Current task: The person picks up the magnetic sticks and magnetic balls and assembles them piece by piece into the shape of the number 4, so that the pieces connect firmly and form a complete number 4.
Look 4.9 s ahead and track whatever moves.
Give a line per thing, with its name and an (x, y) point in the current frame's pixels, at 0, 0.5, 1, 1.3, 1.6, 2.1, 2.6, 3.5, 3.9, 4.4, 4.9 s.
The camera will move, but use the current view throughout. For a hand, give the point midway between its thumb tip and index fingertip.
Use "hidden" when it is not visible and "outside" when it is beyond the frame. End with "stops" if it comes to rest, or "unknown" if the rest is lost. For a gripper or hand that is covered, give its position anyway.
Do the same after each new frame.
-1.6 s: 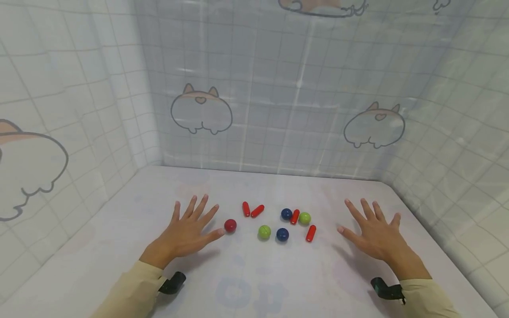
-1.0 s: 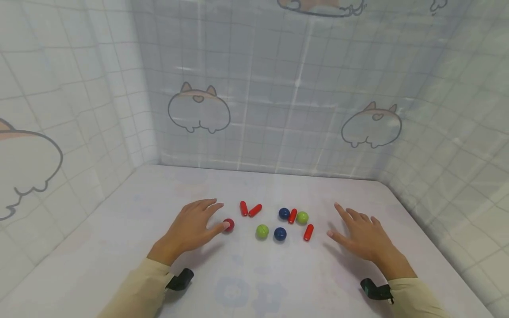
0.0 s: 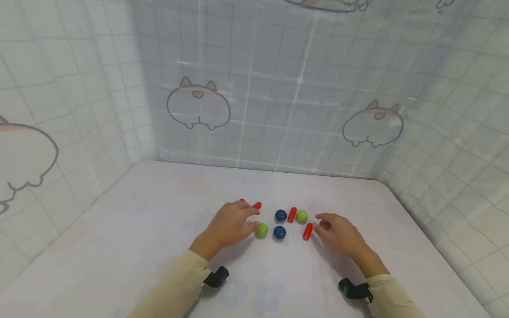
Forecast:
dark blue magnetic ball: (279, 232) (279, 232) (280, 232) (280, 233) (280, 232) (280, 232) (278, 228) (269, 220) (266, 218) stops
red magnetic stick: (308, 231) (308, 231) (307, 232) (307, 233) (309, 233) (310, 235) (310, 233) (304, 229) (300, 229) (299, 228) (297, 226)
left hand: (251, 222) (272, 230) (275, 233) (277, 235) (275, 236) (275, 233) (275, 231) (264, 222) (261, 220) stops
right hand: (309, 225) (302, 230) (300, 234) (300, 236) (301, 237) (302, 239) (303, 238) (297, 233) (293, 232) (290, 230) (286, 228)

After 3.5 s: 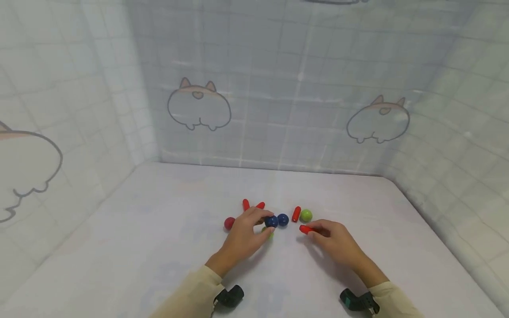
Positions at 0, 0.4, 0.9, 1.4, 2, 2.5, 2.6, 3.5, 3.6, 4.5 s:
red magnetic stick: (308, 230) (304, 230) (303, 229) (300, 227) (290, 221) (286, 224) (285, 224) (284, 223) stops
right hand: (300, 234) (296, 233) (293, 231) (289, 229) (280, 224) (276, 225) stops

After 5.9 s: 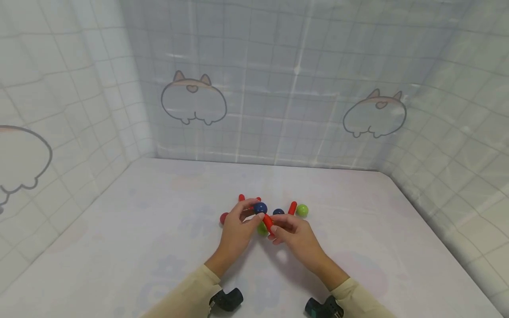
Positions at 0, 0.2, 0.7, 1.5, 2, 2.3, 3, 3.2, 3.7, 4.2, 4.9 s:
red magnetic stick: (269, 224) (268, 224) (267, 229) (258, 224) (251, 222) (252, 221) (254, 221) (255, 221) (257, 222) stops
lime green magnetic ball: (263, 229) (263, 229) (263, 229) (263, 229) (263, 229) (263, 229) (263, 229) (265, 229) (266, 233) (269, 232) (276, 235)
left hand: (255, 209) (255, 208) (257, 210) (247, 203) (246, 202) (246, 203) (245, 205) (246, 205) (250, 209) (252, 213) (255, 218)
right hand: (263, 226) (262, 226) (261, 227) (267, 227) (263, 228) (259, 228) (256, 229) (258, 230) (260, 234) (262, 233) (269, 236)

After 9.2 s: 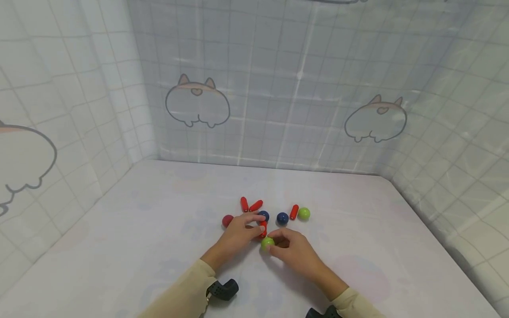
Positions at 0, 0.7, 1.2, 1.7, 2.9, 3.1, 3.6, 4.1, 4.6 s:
left hand: (258, 225) (258, 227) (258, 227) (259, 227) (260, 227) (260, 227) (260, 226) (258, 230) (262, 240)

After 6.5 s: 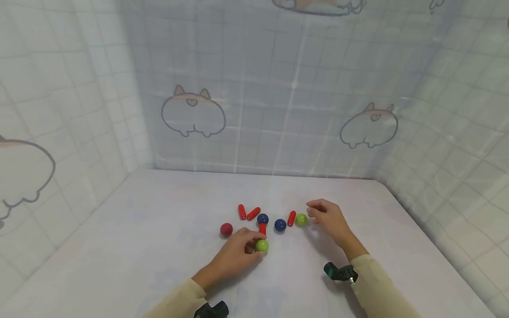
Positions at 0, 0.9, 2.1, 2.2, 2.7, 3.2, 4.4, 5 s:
red magnetic stick: (291, 218) (291, 219) (293, 218) (293, 218) (295, 215) (294, 217) (301, 224) (300, 233)
lime green magnetic ball: (301, 220) (301, 220) (301, 218) (301, 218) (301, 227) (301, 235) (296, 245) (296, 245)
right hand: (302, 208) (287, 214) (286, 217) (287, 216) (289, 211) (289, 212) (299, 218) (297, 226)

